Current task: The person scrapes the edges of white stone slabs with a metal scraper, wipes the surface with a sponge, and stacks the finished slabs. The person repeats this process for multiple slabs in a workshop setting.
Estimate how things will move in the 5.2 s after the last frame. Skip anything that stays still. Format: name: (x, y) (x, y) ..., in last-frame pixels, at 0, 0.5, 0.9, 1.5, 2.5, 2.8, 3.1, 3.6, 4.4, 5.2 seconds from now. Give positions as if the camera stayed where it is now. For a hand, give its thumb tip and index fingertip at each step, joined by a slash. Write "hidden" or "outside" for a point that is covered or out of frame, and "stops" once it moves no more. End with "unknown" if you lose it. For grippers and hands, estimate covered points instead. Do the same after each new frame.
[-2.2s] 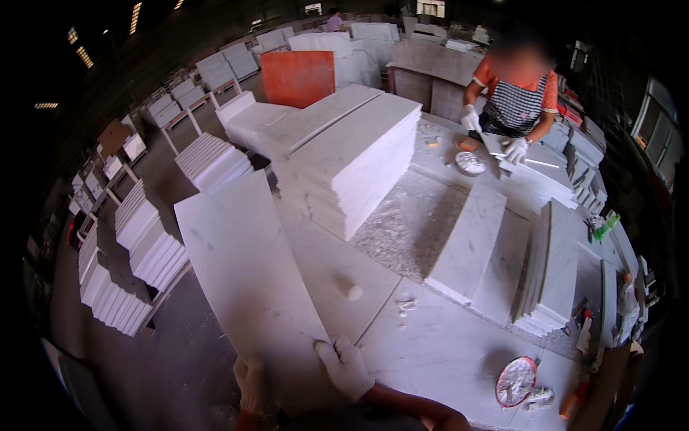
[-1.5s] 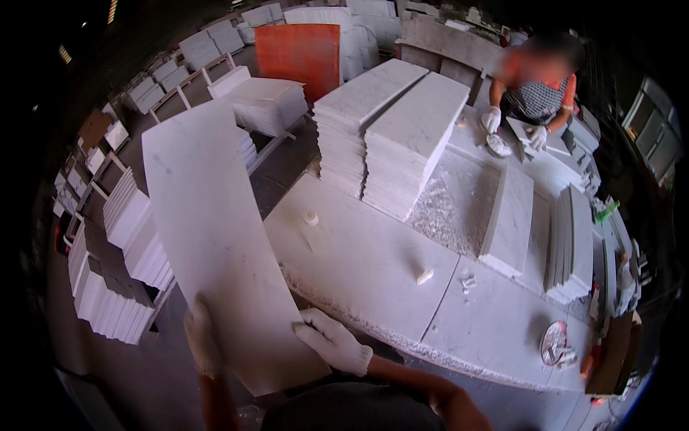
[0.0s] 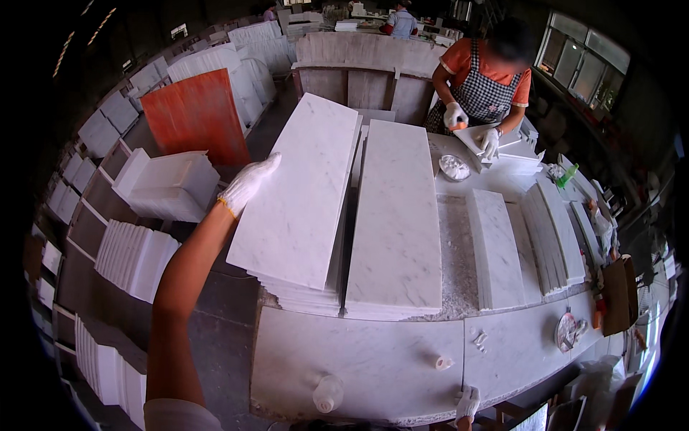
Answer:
white marble slab: (298, 187) (302, 187) (305, 187) (305, 185) (333, 187) stops
left hand: (276, 154)/(284, 171) (282, 154)/(288, 169) (286, 161)/(288, 174) (285, 188)/(273, 166) (405, 378)/(409, 349) outside outside/(520, 430) (523, 379)/(525, 368) (511, 373)/(507, 371) (540, 380)/(535, 379)
right hand: (468, 387)/(464, 389) (470, 386)/(465, 389) (471, 386)/(466, 388) (467, 384)/(462, 387) (458, 390)/(456, 386) (448, 420)/(449, 408) outside/(491, 428) (532, 416)/(515, 410) (575, 355)/(573, 352) (581, 319)/(583, 317)

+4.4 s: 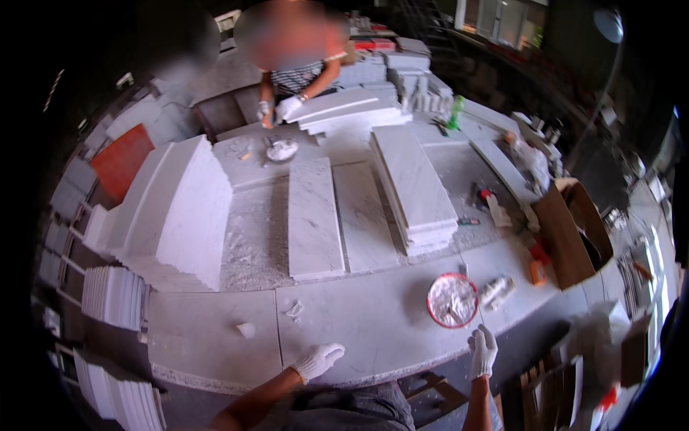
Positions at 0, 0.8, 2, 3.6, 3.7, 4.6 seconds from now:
left hand: (344, 353)/(344, 351) (410, 368)/(404, 365) outside (239, 425)/(238, 415) (239, 428)/(236, 417) (276, 425)/(267, 410)
right hand: (481, 332)/(481, 326) (503, 278)/(509, 274) (400, 364)/(391, 359) (205, 430)/(202, 416) (217, 429)/(212, 417) (274, 384)/(275, 395)

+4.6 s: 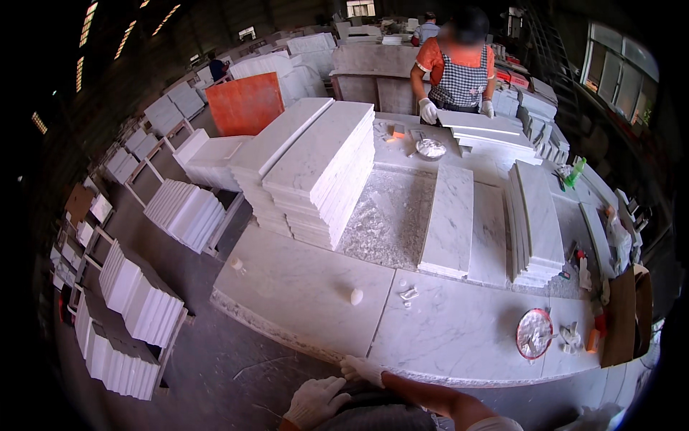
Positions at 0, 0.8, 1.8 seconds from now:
left hand: (358, 395)/(351, 378) (355, 403)/(349, 398) (239, 401)/(241, 393)
right hand: (346, 356)/(340, 367) (360, 358)/(353, 365) (374, 346)/(370, 355)

